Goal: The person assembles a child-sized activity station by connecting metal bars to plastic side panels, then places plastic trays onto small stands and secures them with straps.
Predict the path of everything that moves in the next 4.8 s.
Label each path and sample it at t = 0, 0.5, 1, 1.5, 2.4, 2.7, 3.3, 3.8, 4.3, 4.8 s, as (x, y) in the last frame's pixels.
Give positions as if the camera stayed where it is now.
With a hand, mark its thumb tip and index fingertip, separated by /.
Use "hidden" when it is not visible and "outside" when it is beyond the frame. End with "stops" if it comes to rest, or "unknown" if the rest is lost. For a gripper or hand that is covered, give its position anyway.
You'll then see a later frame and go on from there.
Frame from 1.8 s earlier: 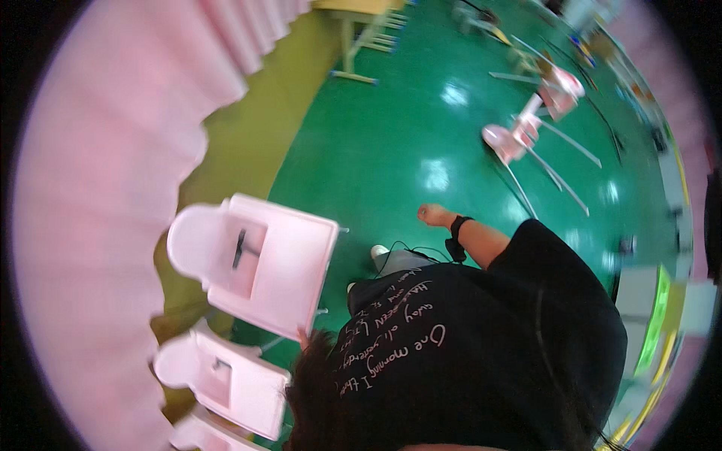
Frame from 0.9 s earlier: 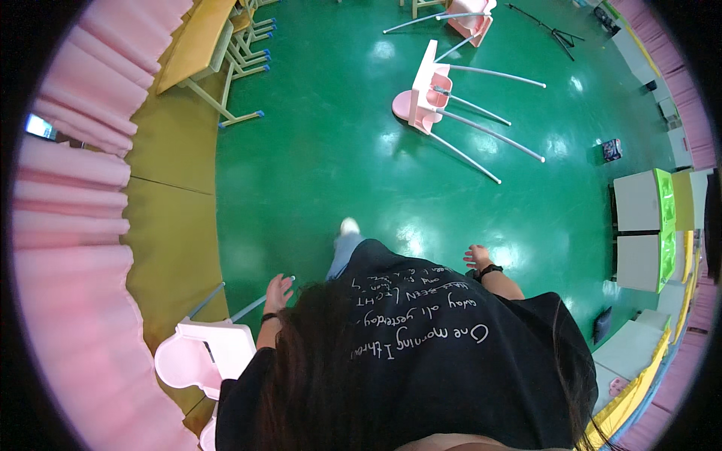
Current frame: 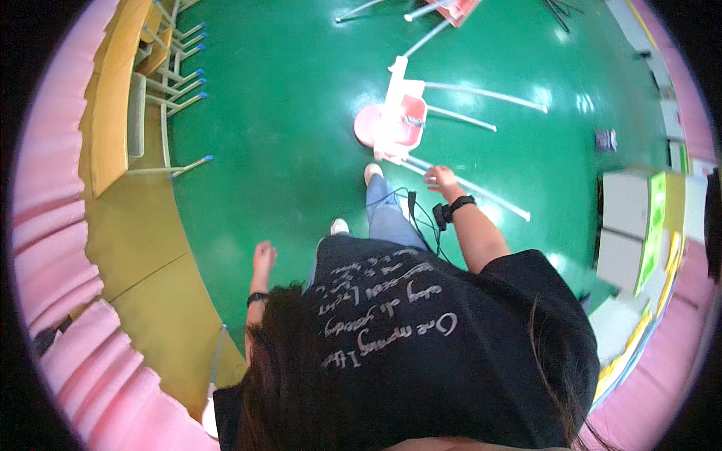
pink high chair with tray: (396, 120) (415, 107) (410, 105) (414, 111) (355, 130) (301, 145) (308, 146) (318, 152) (325, 164) (307, 207)
left hand: (268, 247)/(270, 243) (329, 303)/(329, 301) (335, 299)/(333, 295) (338, 291)/(336, 287) (315, 272)/(317, 269) (304, 269)/(307, 265) (302, 230)/(305, 225) (258, 182)/(241, 184) (257, 164)/(241, 159) (256, 213)/(242, 213)
right hand: (431, 167)/(429, 168) (405, 132)/(413, 133) (405, 121)/(417, 123) (420, 117)/(420, 123) (393, 88)/(391, 89) (364, 79)/(361, 86) (407, 99)/(406, 101) (431, 125)/(428, 126) (443, 134)/(440, 138) (434, 147)/(433, 148)

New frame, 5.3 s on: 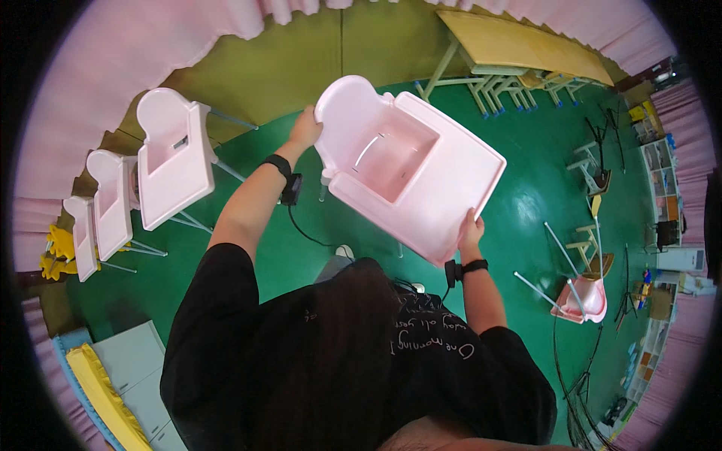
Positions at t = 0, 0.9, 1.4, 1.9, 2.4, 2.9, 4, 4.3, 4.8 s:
pink high chair with tray: (399, 162) (343, 164) (343, 174) (347, 159) (355, 145) (281, 133) (289, 120) (298, 71) (298, 71)
left hand: (320, 123)/(314, 112) (304, 201)/(280, 194) (344, 238)/(342, 243) (336, 231)/(334, 234) (333, 204)/(331, 205) (288, 193)/(284, 194) (275, 187)/(270, 186) (276, 201)/(278, 203) (269, 195)/(272, 198)
right hand: (473, 207)/(470, 211) (436, 179)/(446, 178) (405, 148)/(413, 150) (408, 138)/(419, 144) (430, 130)/(439, 141) (420, 143)/(431, 161) (405, 131)/(420, 131) (434, 152)/(443, 151) (432, 191)/(432, 196)

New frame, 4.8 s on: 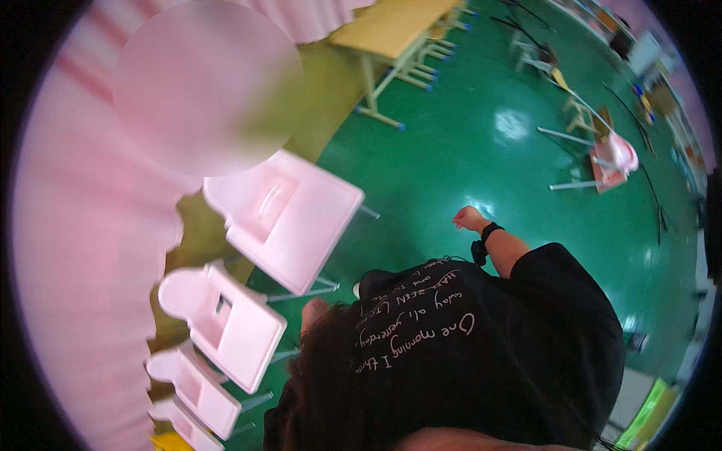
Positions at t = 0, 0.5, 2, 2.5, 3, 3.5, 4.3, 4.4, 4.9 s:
pink high chair with tray: (611, 161) (611, 161) (611, 161) (611, 161) (570, 148) (594, 142) (616, 151) (617, 154) (571, 181)
left hand: (318, 300)/(321, 300) (310, 240)/(314, 243) (406, 194)/(406, 196) (455, 199)/(452, 201) (454, 210)/(455, 208) (457, 199)/(452, 200) (450, 173)/(443, 171) (458, 169)/(451, 166) (482, 140)/(482, 143)
right hand: (453, 218)/(455, 222) (493, 277)/(491, 277) (496, 325)/(500, 317) (470, 351)/(471, 344) (413, 389)/(413, 384) (407, 387)/(407, 382) (491, 333)/(488, 330) (508, 324)/(504, 321) (528, 292)/(526, 289)

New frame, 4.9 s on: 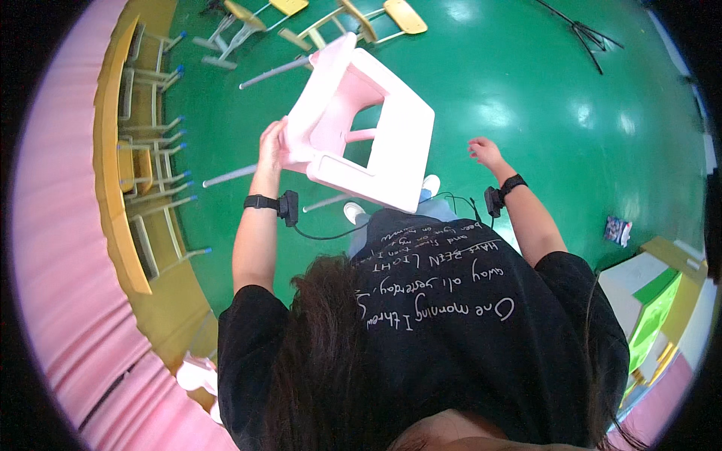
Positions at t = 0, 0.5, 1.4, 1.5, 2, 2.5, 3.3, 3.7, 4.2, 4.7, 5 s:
pink high chair with tray: (352, 122) (360, 123) (366, 114) (372, 111) (378, 88) (380, 66) (386, 86) (365, 77) (325, 85) (299, 94) (298, 91)
left hand: (284, 121)/(288, 120) (273, 127)/(277, 126) (291, 150)/(285, 155) (316, 159)/(317, 163) (353, 151)/(348, 153) (368, 127)/(363, 134) (361, 138)/(352, 138) (348, 135)/(346, 139) (327, 148)/(327, 151) (308, 157)/(311, 161) (300, 155)/(303, 158)
right hand: (471, 146)/(468, 144) (444, 146)/(448, 134) (446, 126)/(467, 113) (452, 126)/(474, 113) (453, 94)/(470, 85) (460, 74)/(466, 69) (438, 57)/(446, 58) (411, 39)/(419, 39) (365, 32)/(371, 27) (325, 30)/(331, 25) (330, 28)/(337, 24)

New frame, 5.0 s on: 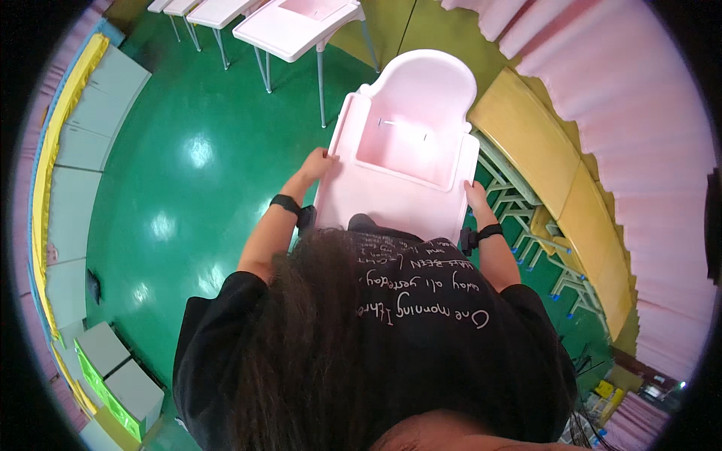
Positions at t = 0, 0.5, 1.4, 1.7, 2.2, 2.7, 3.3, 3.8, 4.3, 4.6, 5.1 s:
pink high chair with tray: (406, 152) (399, 161) (384, 164) (385, 172) (386, 174) (379, 174) (377, 167) (375, 163) (395, 170) (401, 154) (418, 98)
left hand: (339, 157)/(332, 158) (359, 161)/(355, 161) (361, 155)/(353, 157) (359, 156)/(352, 158) (362, 155)/(351, 160) (364, 144)/(349, 153) (364, 146)/(350, 153) (357, 149)/(344, 156) (379, 149)/(362, 149) (370, 168)/(353, 160) (295, 201)/(299, 201)
right hand: (465, 181)/(466, 185) (481, 190)/(483, 192) (485, 188)/(485, 191) (481, 192)/(482, 197) (481, 198)/(483, 201) (481, 195)/(478, 197) (488, 191)/(479, 200) (484, 192)/(476, 199) (493, 192)/(492, 196) (499, 197)/(503, 197) (453, 196)/(453, 198)

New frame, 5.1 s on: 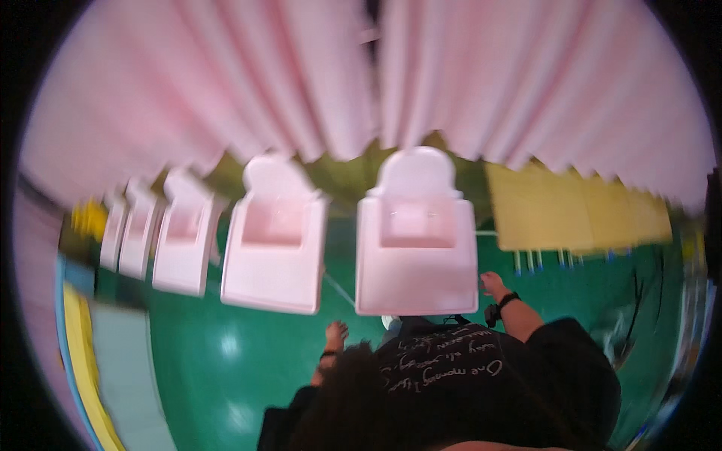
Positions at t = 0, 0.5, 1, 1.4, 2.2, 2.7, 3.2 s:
left hand: (336, 321)/(340, 320) (348, 289)/(348, 293) (428, 253)/(425, 255) (453, 263)/(452, 261) (523, 324)/(519, 323) (520, 318)/(515, 318) (539, 333)/(535, 333)
right hand: (478, 278)/(479, 279) (502, 301)/(494, 311) (491, 396)/(492, 392) (451, 420)/(457, 421) (359, 409)/(357, 410) (496, 423)/(501, 423) outside

